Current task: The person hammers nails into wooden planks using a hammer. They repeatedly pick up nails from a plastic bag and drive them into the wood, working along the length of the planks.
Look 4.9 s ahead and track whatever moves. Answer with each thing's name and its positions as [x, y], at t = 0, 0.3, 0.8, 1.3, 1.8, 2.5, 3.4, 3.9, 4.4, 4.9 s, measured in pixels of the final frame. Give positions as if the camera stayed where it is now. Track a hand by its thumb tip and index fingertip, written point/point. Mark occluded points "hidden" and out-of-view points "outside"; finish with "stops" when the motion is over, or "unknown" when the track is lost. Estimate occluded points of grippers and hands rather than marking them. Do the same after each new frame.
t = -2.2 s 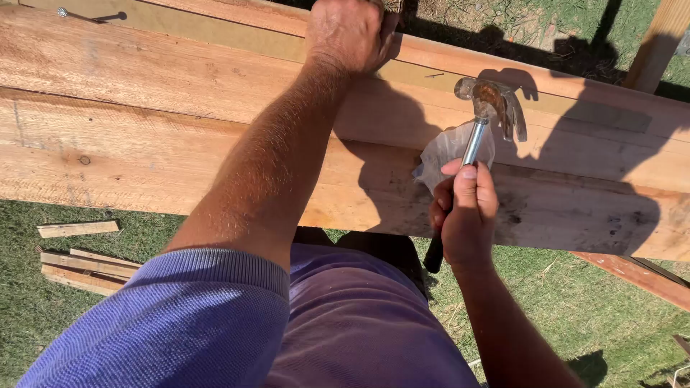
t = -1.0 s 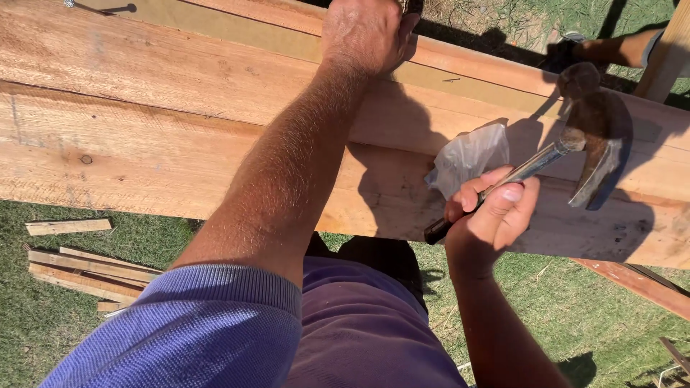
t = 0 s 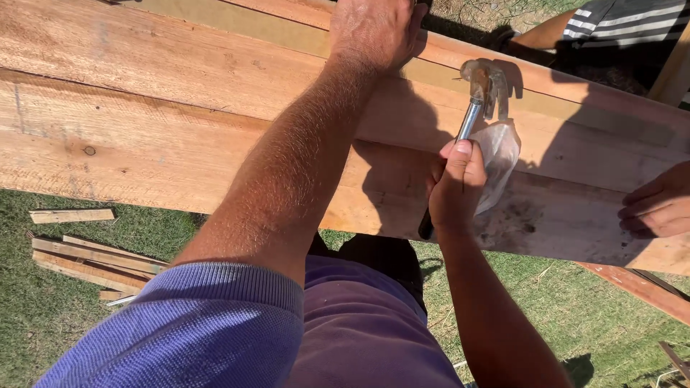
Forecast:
claw hammer with black grip: [469, 122] [544, 170] [458, 128] [511, 121] [575, 152] [589, 109] [570, 123] [478, 130] [497, 329] [542, 368]
right hand: [469, 148]/[448, 163] [509, 179]/[488, 180] [460, 155]/[444, 167] [499, 148]/[470, 160] [536, 170]/[503, 171] [549, 141]/[508, 152] [533, 150]/[503, 157] [478, 157]/[458, 185] [491, 338]/[497, 337] [537, 384]/[553, 375]

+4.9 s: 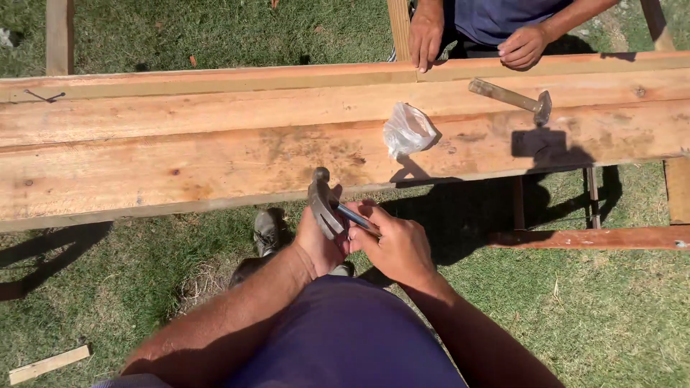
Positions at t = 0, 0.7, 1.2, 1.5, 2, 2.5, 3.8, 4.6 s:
claw hammer with black grip: [347, 213] [250, 162] [146, 108] [163, 108] [195, 107] [227, 133] [204, 132] [215, 122]
small steel nail: hidden hidden [102, 121] [124, 120] [114, 80] [142, 82] [156, 129] [152, 84]
left hand: [338, 212]/[358, 210] [241, 143]/[278, 145] [154, 123]/[184, 125] [160, 136]/[167, 135] [148, 97]/[143, 96] [164, 97]/[160, 93] [170, 140]/[167, 136] [169, 98]/[166, 96]
right hand: [354, 231]/[361, 219] [259, 184]/[275, 184] [140, 134]/[153, 140] [150, 134]/[166, 137] [183, 136]/[191, 137] [212, 159]/[218, 159] [193, 143]/[198, 159] [202, 139]/[207, 149]

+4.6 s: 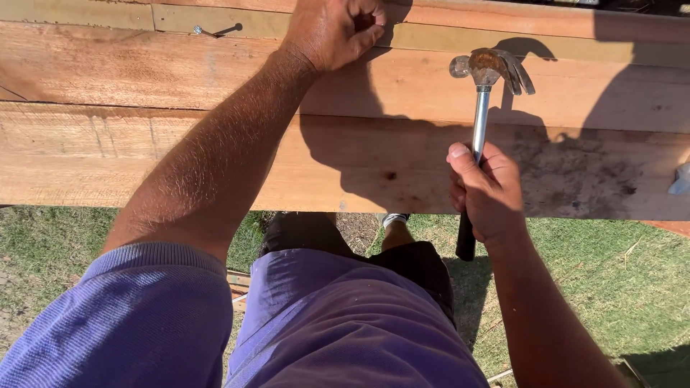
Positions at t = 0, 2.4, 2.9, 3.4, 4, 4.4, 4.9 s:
claw hammer with black grip: [481, 124] [460, 77] [413, 60] [481, 54] [434, 41] [471, 34] [427, 86]
right hand: [453, 149]/[454, 163] [449, 104]/[431, 128] [418, 79]/[415, 109] [468, 85]/[446, 102] [428, 79]/[418, 100] [445, 79]/[433, 95] [421, 107]/[417, 121]

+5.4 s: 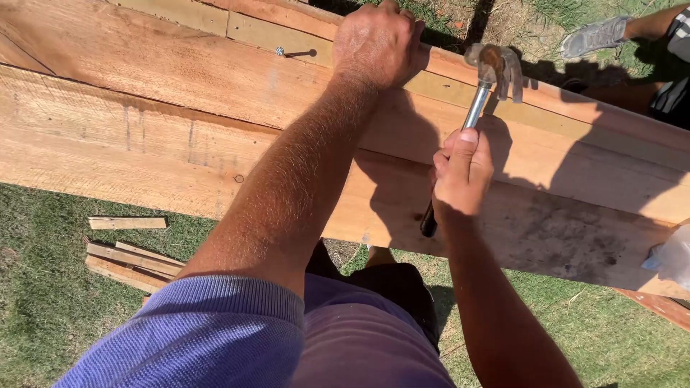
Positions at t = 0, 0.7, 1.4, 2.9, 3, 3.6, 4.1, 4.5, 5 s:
claw hammer with black grip: [475, 111] [460, 128] [476, 144] [510, 170] [541, 240] outside outside outside outside
left hand: [421, 40]/[406, 37] [421, 41]/[407, 34] [420, 41]/[405, 32] [408, 16]/[385, 23] [399, 14]/[379, 15] [583, 326]/[599, 319] outside outside outside
right hand: [476, 138]/[452, 153] [458, 148]/[445, 163] [477, 162]/[457, 178] [513, 197]/[494, 222] [547, 264]/[523, 288] outside outside outside outside

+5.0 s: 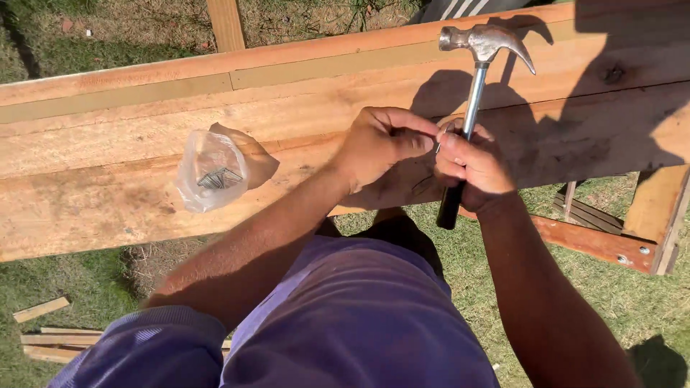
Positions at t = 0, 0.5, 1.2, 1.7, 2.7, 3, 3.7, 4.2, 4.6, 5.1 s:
claw hammer with black grip: [474, 102] [440, 107] [452, 130] [445, 149] [474, 22] [459, 40] [426, 81] [407, 91] [425, 86] [425, 89]
small steel nail: [440, 137] [434, 129] [370, 51] [378, 55] [373, 58] [373, 60] [385, 66] [382, 63] [390, 58] [389, 63]
left hand: [434, 143]/[438, 126] [429, 140]/[434, 130] [374, 57]/[374, 63] [376, 56]/[382, 55] [375, 55]/[377, 61] [376, 56]/[376, 62] [382, 64]/[380, 67] [382, 67]/[381, 68] [384, 70]/[387, 67] [343, 41]/[348, 19]
right hand: [440, 136]/[438, 135] [425, 145]/[436, 151] [436, 156]/[435, 160] [434, 173]/[429, 177] [484, 23]/[483, 52] [475, 51]/[470, 72] [436, 99]/[425, 111] [419, 106]/[410, 118] [427, 107]/[418, 121] [428, 107]/[419, 122]

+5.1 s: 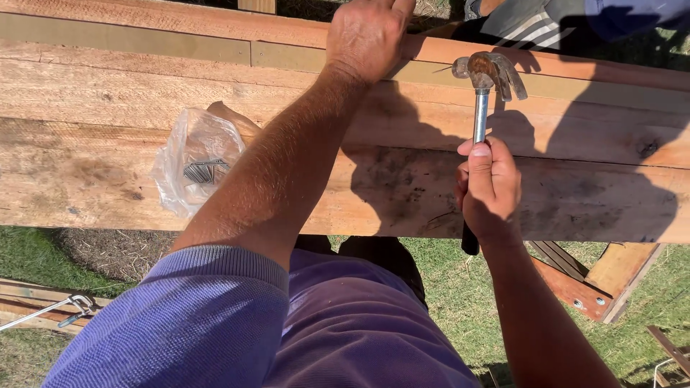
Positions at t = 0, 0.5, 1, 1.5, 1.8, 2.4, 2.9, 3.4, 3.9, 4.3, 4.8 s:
claw hammer with black grip: [481, 121] [459, 115] [502, 101] [577, 144] [499, 108] [569, 142] [518, 153] [510, 151] [462, 115] [465, 115] [554, 88]
left hand: [387, 27]/[401, 2] [410, 21]/[387, 39] [404, 28]/[392, 36] [398, 35]/[388, 41] [399, 36]/[390, 45] [406, 37]/[389, 36] [409, 37]/[391, 35] [406, 40]/[386, 39] [406, 38]/[385, 34] [404, 38]/[382, 34] [402, 33]/[386, 31]
right hand: [481, 143]/[462, 154] [462, 141]/[447, 152] [496, 134]/[474, 145] [553, 153]/[524, 152] [495, 136]/[470, 150] [519, 153]/[502, 164] [499, 182]/[482, 192] [500, 162]/[494, 177] [479, 135]/[482, 154] [477, 129]/[482, 153] [528, 111]/[505, 135]

